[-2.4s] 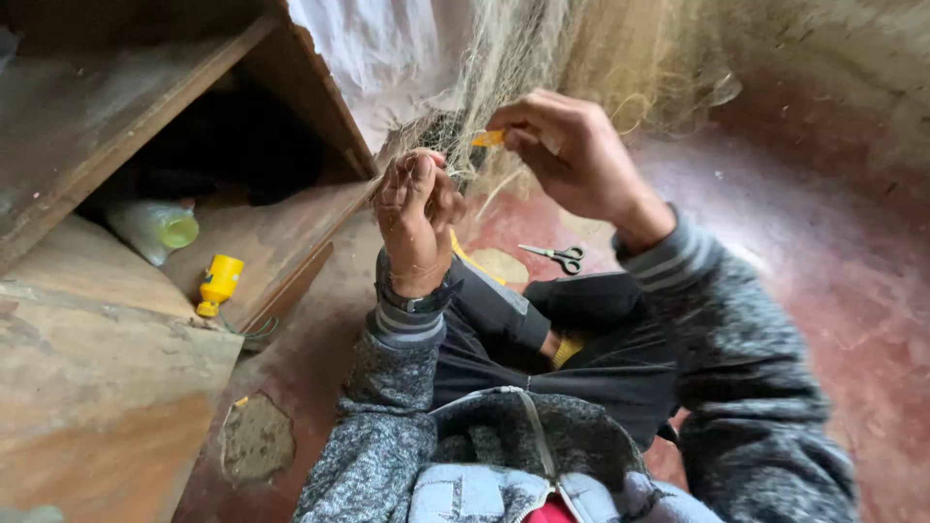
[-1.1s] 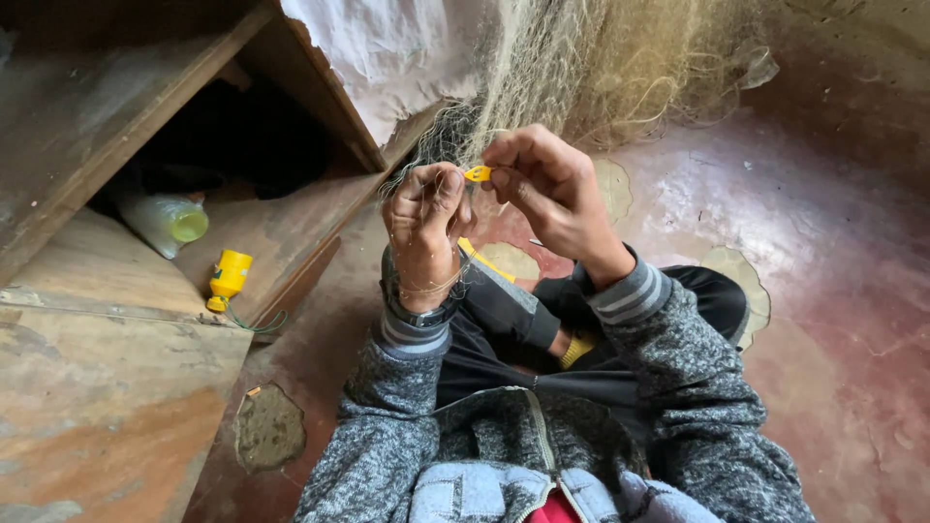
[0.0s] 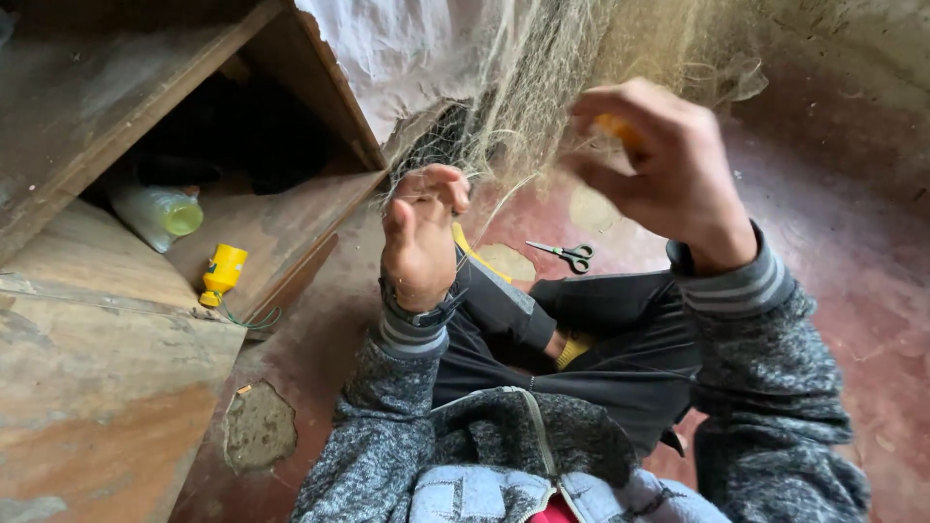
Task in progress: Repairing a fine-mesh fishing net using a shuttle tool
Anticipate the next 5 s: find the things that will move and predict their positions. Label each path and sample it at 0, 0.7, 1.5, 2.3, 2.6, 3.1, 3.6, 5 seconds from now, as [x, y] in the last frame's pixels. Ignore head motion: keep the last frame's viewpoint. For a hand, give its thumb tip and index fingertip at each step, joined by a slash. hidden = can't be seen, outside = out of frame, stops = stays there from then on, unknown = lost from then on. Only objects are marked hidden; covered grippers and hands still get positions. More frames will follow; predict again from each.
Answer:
yellow netting shuttle: [620, 131] [533, 162] [647, 184] [601, 165] [581, 157] [521, 111] [595, 141] [589, 200]
fine-mesh fishing net: [520, 90] [515, 83] [522, 95] [511, 100] [509, 104] [485, 112] [515, 107] [523, 111]
left hand: [398, 206]/[452, 179] [418, 143]/[423, 129] [448, 206]/[466, 177] [464, 214]/[466, 195] [465, 218]/[466, 198] [457, 220]/[460, 205] [458, 222]/[462, 204] [465, 224]/[464, 204]
right hand: [556, 161]/[572, 114] [506, 172]/[506, 173] [605, 196]/[603, 171] [714, 32]/[749, 45] [559, 167]/[549, 164] [506, 96]/[498, 104] [551, 132]/[564, 133] [550, 182]/[554, 182]

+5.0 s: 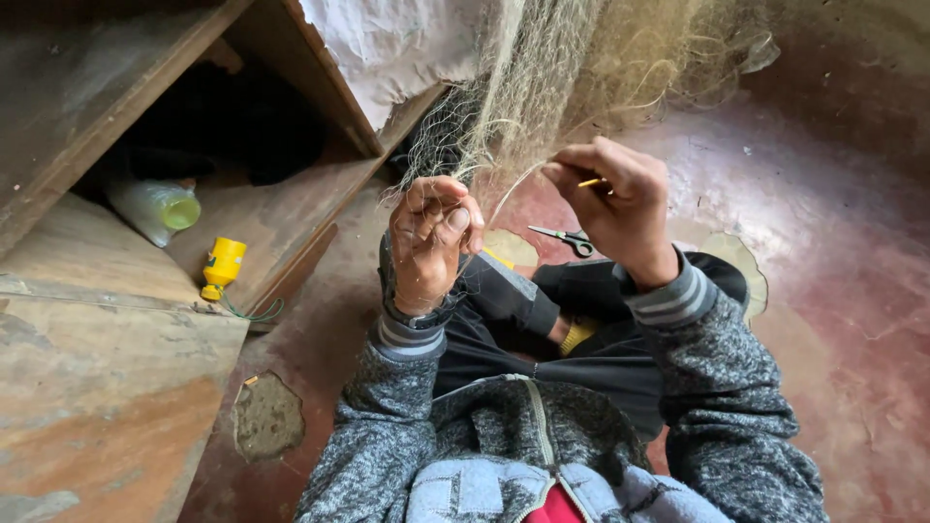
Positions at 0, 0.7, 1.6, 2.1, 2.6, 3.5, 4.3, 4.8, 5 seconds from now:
yellow netting shuttle: [593, 183] [602, 152] [557, 120] [460, 302] [502, 271] [547, 187] [528, 192] [531, 190] [521, 195]
fine-mesh fishing net: [520, 90] [525, 88] [506, 84] [527, 90] [537, 93] [548, 98] stops
left hand: [462, 213]/[461, 192] [465, 215]/[464, 194] [463, 221]/[466, 204] [428, 200]/[462, 187] [474, 208]/[470, 192] [485, 202]/[483, 191] stops
right hand: [551, 165]/[555, 165] [559, 131]/[560, 132] [518, 93]/[526, 95] [469, 289]/[463, 282] [483, 275]/[492, 270] [558, 187]/[545, 178] [540, 190]/[561, 186] [541, 192]/[568, 187] [532, 191]/[560, 187]

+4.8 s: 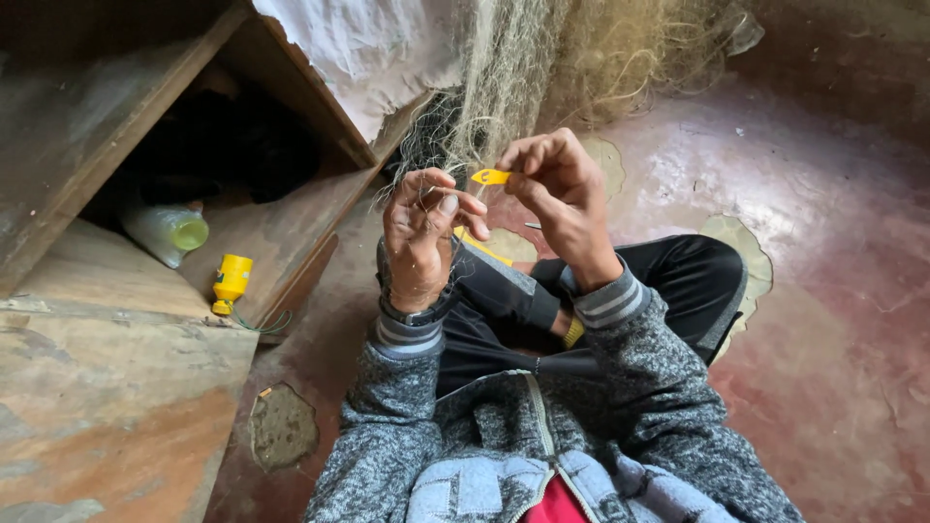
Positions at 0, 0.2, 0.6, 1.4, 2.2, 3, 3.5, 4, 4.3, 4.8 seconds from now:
yellow netting shuttle: [497, 177] [489, 183] [472, 183] [466, 170] [466, 160] [651, 178] [788, 192] [489, 170] [484, 183] [500, 174]
fine-mesh fishing net: [500, 87] [499, 88] [501, 90] [500, 84] [490, 81] [478, 84] [476, 87] stops
left hand: [449, 198]/[450, 182] [454, 198]/[452, 182] [461, 194]/[460, 184] [464, 164]/[460, 161] [450, 178]/[452, 168] [350, 229]/[425, 161] [362, 225]/[435, 164] [360, 234]/[428, 163] [365, 244]/[430, 166] [377, 236]/[429, 172]
right hand: [507, 178]/[531, 171] [499, 178]/[524, 172] [491, 196]/[507, 188] [486, 199]/[472, 209] [449, 132]/[442, 127] [641, 203]/[648, 147] [829, 178]/[735, 123] [467, 169]/[455, 145] [460, 174]/[452, 168] [467, 166]/[458, 167]

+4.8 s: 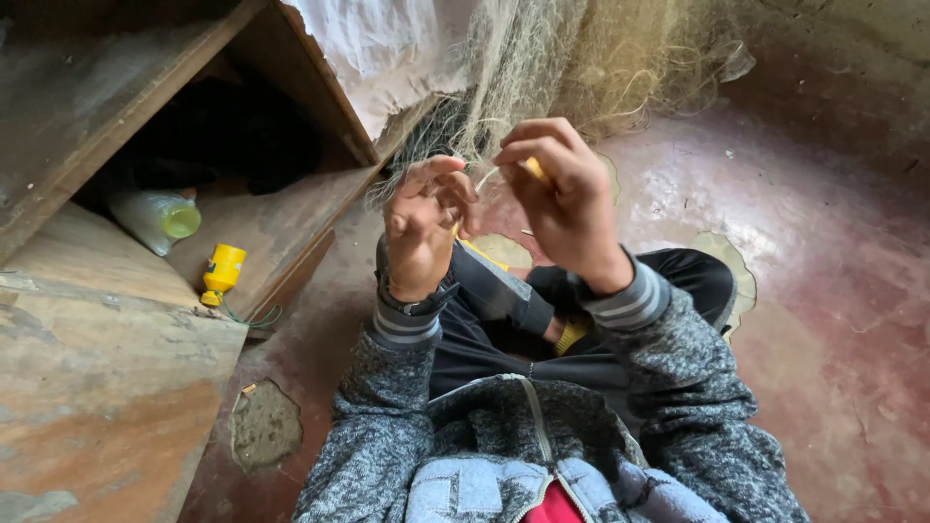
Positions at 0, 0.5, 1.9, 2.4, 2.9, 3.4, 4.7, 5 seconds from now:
yellow netting shuttle: [535, 169] [512, 155] [559, 157] [574, 155] [683, 165] [839, 243] hidden hidden
fine-mesh fishing net: [509, 81] [507, 75] [510, 79] [517, 78] [506, 78] [480, 72] stops
left hand: [406, 223]/[456, 165] [452, 186]/[451, 165] [441, 192]/[449, 159] [447, 199]/[451, 166] [433, 198]/[441, 175] [363, 166]/[386, 152] [309, 120]/[334, 109] [313, 129]/[335, 119]
right hand: [502, 159]/[495, 159] [514, 137]/[496, 143] [523, 156]/[519, 160] [537, 148]/[536, 150] [668, 157]/[642, 116] [857, 221]/[803, 223] [518, 304]/[513, 308] [604, 288]/[591, 289]

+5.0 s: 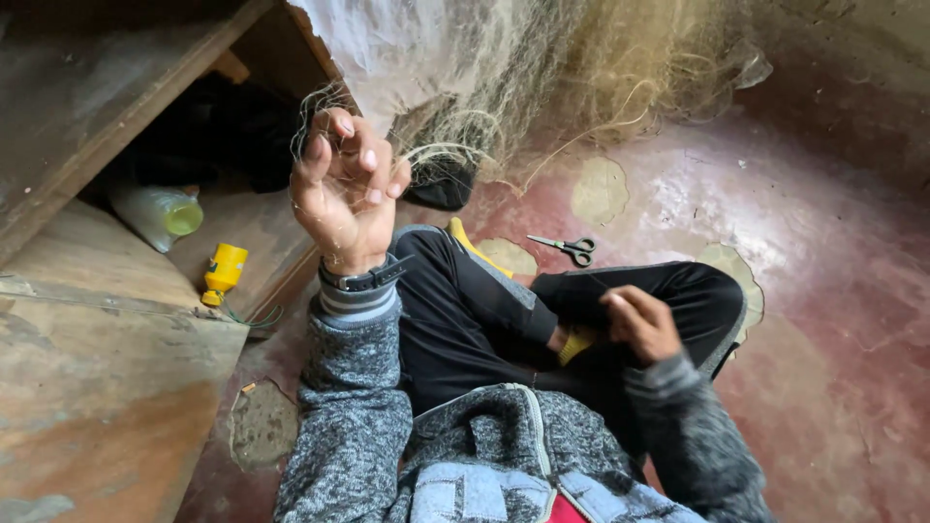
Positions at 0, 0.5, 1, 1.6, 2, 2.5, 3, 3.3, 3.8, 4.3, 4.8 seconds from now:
yellow netting shuttle: hidden [783, 250] [536, 130] [534, 132] [540, 137] [538, 101] [443, 418] [395, 446] [429, 429] [525, 158] [525, 158]
fine-mesh fishing net: [491, 81] [497, 77] [513, 72] [523, 67] [526, 66] [522, 65] [531, 71] [541, 77] stops
left hand: [321, 139]/[343, 129] [378, 163]/[392, 149] [450, 222]/[451, 181] [462, 240]/[462, 187] [454, 234]/[463, 189] [481, 233]/[480, 203] [455, 198]/[458, 193] [466, 213]/[460, 195] [484, 206]/[461, 196] [488, 210]/[463, 194] [490, 212]/[468, 196]
right hand: [612, 300]/[599, 300] [801, 261]/[771, 281] [535, 131]/[524, 112] [529, 126]/[527, 118] [536, 133]/[537, 123] [538, 121]/[551, 70] [458, 409]/[444, 385] [424, 437]/[392, 421] [478, 451]/[437, 432] [532, 160]/[518, 146] [522, 166]/[518, 132]

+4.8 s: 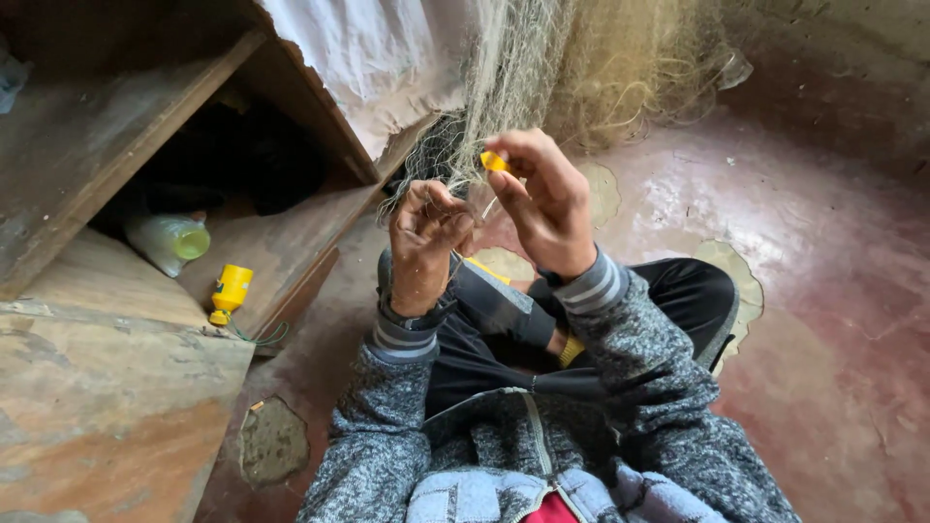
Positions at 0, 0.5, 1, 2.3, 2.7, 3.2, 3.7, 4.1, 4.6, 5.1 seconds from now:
yellow netting shuttle: [496, 163] [655, 218] [603, 346] [507, 306] [497, 316] [563, 309] [601, 125] [592, 114] [592, 66] [578, 225]
fine-mesh fishing net: [506, 87] [497, 93] [500, 95] [482, 102] [486, 102] [487, 99] [485, 102] [485, 106] stops
left hand: [471, 216]/[450, 203] [436, 215]/[435, 201] [436, 211]/[431, 202] [441, 226]/[432, 218] [446, 230]/[434, 225] [453, 229]/[437, 221] [454, 232]/[434, 223] [451, 231]/[434, 222] [445, 221]/[431, 222] [445, 220]/[434, 218]
right hand: [493, 170]/[487, 139] [617, 227]/[639, 210] [584, 343]/[568, 352] [497, 298]/[473, 280] [492, 308]/[469, 297] [548, 311]/[517, 301] [559, 132]/[544, 125] [554, 124]/[540, 120] [553, 67]/[533, 71] [543, 252]/[527, 247]

